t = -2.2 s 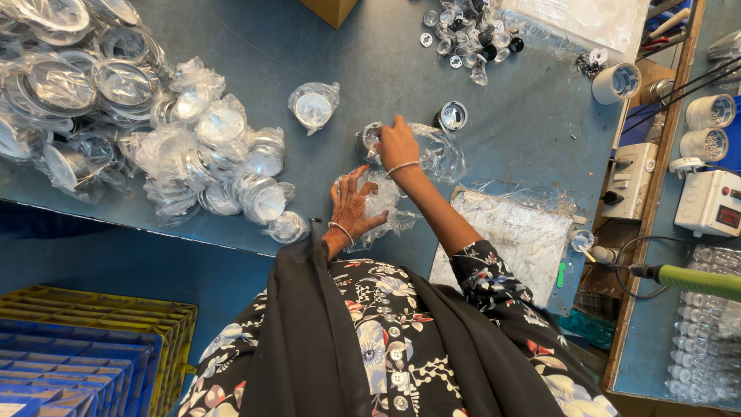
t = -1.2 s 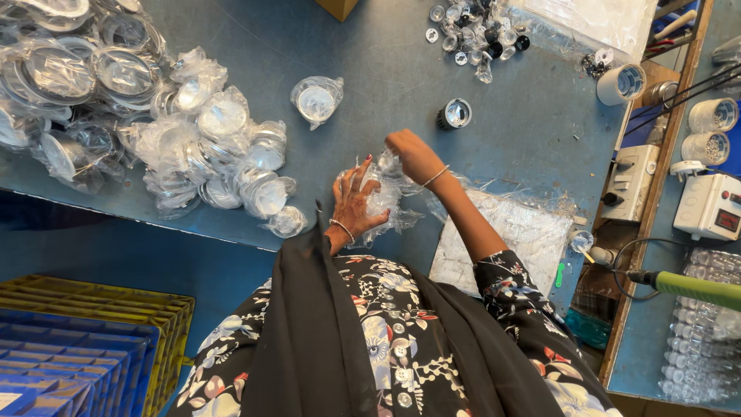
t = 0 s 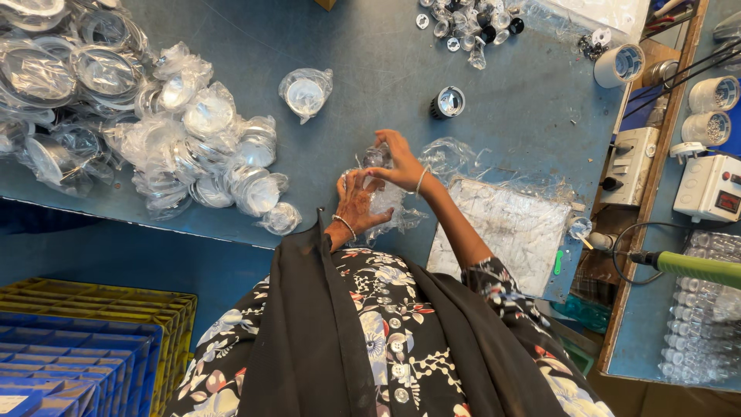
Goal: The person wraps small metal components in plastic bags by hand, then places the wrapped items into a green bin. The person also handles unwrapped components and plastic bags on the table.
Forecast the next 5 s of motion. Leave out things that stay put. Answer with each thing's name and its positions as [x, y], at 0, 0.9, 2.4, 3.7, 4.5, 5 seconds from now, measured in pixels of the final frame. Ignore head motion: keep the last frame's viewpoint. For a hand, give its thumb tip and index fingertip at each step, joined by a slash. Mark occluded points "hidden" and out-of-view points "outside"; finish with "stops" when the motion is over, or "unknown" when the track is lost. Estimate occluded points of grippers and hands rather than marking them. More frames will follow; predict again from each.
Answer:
bundle of clear plastic bags: [387, 204] [384, 198] [370, 182] outside outside outside
black cylindrical lamp housing: [377, 158] [377, 156] [489, 126] stops
left hand: [392, 213]/[382, 188] [389, 208]/[377, 181] [378, 181]/[362, 163] outside outside outside
right hand: [364, 166]/[373, 134] [372, 150]/[374, 139] [367, 209]/[378, 159] outside outside outside

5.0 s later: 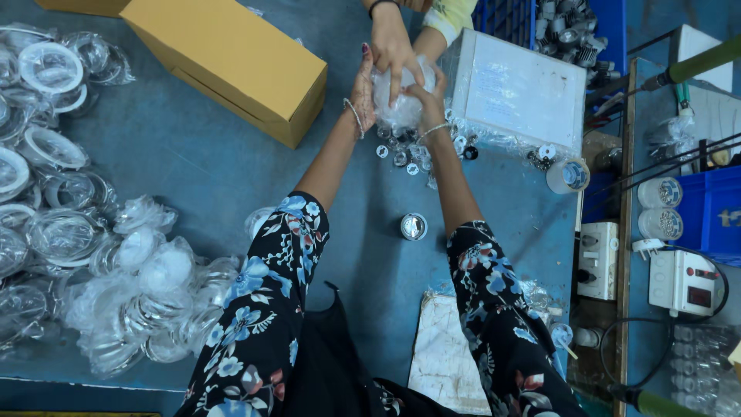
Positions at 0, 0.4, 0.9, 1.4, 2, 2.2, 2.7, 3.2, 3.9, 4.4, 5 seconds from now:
black cylindrical lamp housing: [412, 227] [412, 227] [408, 226] [470, 196] [513, 170] [528, 160] stops
black cylindrical lamp housing: [454, 243] [454, 243] [437, 238] [466, 210] [506, 189] [519, 182] stops
bagged white reflector: [259, 221] [259, 221] [259, 221] [259, 221] [259, 221] [259, 221] [259, 221] [259, 221] [273, 236] [311, 227] [328, 220]
heap of bagged reflectors: [148, 290] [148, 290] [148, 290] [148, 290] [148, 290] [148, 290] [148, 290] [173, 281] [189, 269] [226, 259] [227, 256]
right hand: [403, 76]/[429, 45] [419, 117]/[448, 91] [425, 237]/[434, 206] [456, 204]/[464, 185] [485, 135]/[526, 118] [327, 220]/[335, 177] [223, 233]/[233, 198] [229, 291]/[228, 237] [238, 294]/[228, 243] [270, 281]/[269, 228] [267, 329]/[260, 280]

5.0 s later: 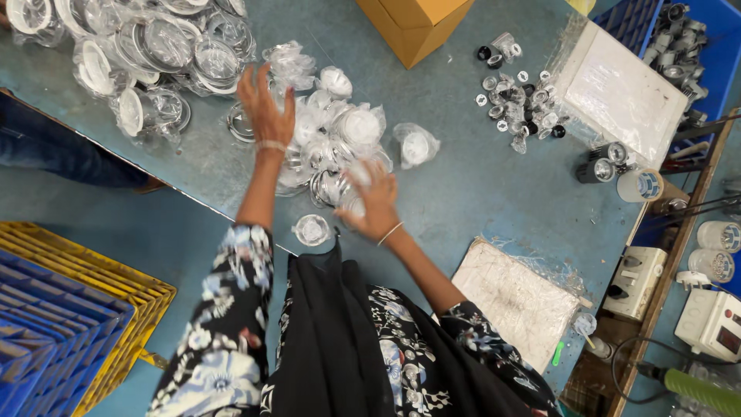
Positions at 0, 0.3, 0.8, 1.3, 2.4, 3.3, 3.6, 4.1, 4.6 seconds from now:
heap of bagged reflectors: [330, 133] [332, 135] [345, 142] [368, 159] [382, 167] stops
small bagged reflector: [311, 229] [311, 229] [333, 219] [390, 238] [398, 249] [398, 249] [397, 249] [397, 249] [403, 251]
left hand: [295, 83]/[265, 55] [319, 76]/[308, 39] [355, 100]/[357, 88] [404, 140]/[407, 111] [336, 169]/[308, 132] [178, 389]/[190, 395] [241, 308]/[270, 314] [389, 232]/[405, 225] [397, 234]/[410, 226]
right hand: [333, 215]/[345, 168] [312, 244]/[306, 209] [339, 219]/[332, 207] [398, 241]/[394, 228] [426, 253]/[439, 237] [525, 398]/[507, 398] [366, 244]/[378, 227] [404, 261]/[398, 259] [402, 273]/[401, 260]

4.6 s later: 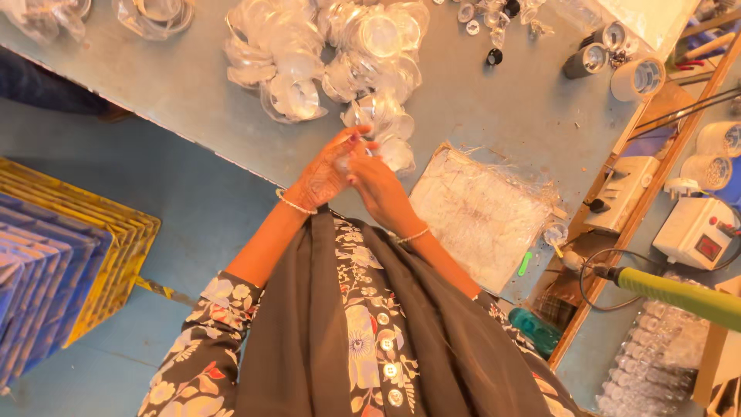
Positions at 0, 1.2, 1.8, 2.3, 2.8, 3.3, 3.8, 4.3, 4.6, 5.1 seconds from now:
small bagged reflector: [353, 156] [339, 170] [328, 162] [337, 164] hidden hidden hidden hidden hidden hidden
stack of bagged reflectors: hidden hidden hidden hidden [334, 164] [349, 171] [436, 162] [503, 150] [518, 150] [518, 150]
small bagged reflector: [395, 154] [395, 154] [398, 162] [381, 160] hidden hidden hidden hidden hidden hidden
left hand: [347, 138]/[365, 131] [338, 156]/[355, 138] [324, 168]/[337, 143] [343, 151]/[348, 146] [324, 167]/[334, 143] [341, 170]/[349, 152] [437, 144]/[440, 155] [380, 145]/[389, 108] [369, 145]/[377, 121] [361, 138]/[375, 121]
right hand: [353, 180]/[351, 166] [343, 159]/[353, 138] [387, 169]/[403, 139] [373, 181]/[381, 135] [358, 156]/[383, 136] [387, 161]/[393, 144] [422, 176]/[437, 165] [498, 155]/[521, 151] [385, 133]/[393, 115] [564, 143]/[555, 151]

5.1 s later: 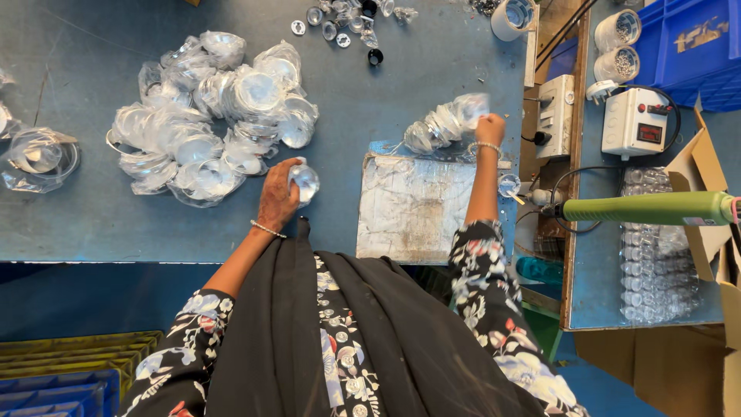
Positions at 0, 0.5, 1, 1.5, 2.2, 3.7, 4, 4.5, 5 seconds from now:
small bagged reflector: hidden [323, 177] [369, 160] [395, 163] [395, 163] [395, 163] [395, 163] hidden hidden
bagged shiny reflector: [302, 182] [315, 178] [316, 177] [308, 185] [306, 188] [363, 168] stops
left hand: [294, 182]/[299, 161] [326, 156]/[325, 151] [327, 186]/[316, 146] [319, 185]/[306, 153] [316, 193]/[294, 159] [314, 138]/[307, 135] [339, 152]/[341, 139] [343, 138]/[343, 133] [318, 96]/[324, 99]
right hand: [478, 101]/[474, 111] [344, 184]/[326, 173] [372, 166]/[374, 155] [324, 183]/[317, 176] [329, 186]/[320, 165] [387, 181]/[385, 162] [370, 158]/[363, 152] [377, 183]/[381, 157] [406, 182]/[406, 163]

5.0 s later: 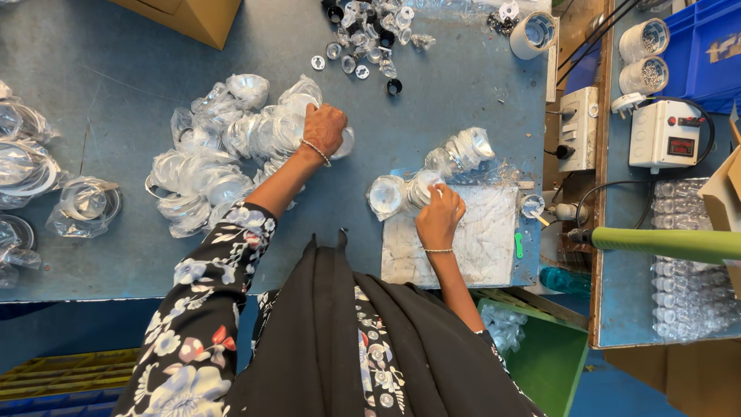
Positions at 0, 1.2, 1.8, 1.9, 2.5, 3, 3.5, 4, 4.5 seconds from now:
small bagged reflector: [338, 139] [385, 167] [437, 176] stops
small bagged reflector: hidden hidden [304, 132] [310, 133] [338, 143] [386, 129] [433, 132] [428, 122] [428, 132]
small bagged reflector: hidden hidden hidden hidden hidden [301, 135] [323, 134] [317, 145] [357, 138]
left hand: [338, 124]/[344, 126] [379, 149]/[382, 153] [307, 135]/[303, 135] [306, 128]/[307, 130] [346, 137]/[342, 129] [368, 139]/[362, 135] [324, 129]/[321, 129] [324, 152]/[315, 143] [350, 130]/[353, 128]
right hand: [427, 206]/[427, 187] [399, 173]/[385, 163] [426, 194]/[432, 181] [423, 187]/[428, 176] [388, 172]/[393, 152] [383, 131]/[396, 131] [389, 117]/[396, 99] [420, 123]/[425, 120] [365, 139]/[361, 130]

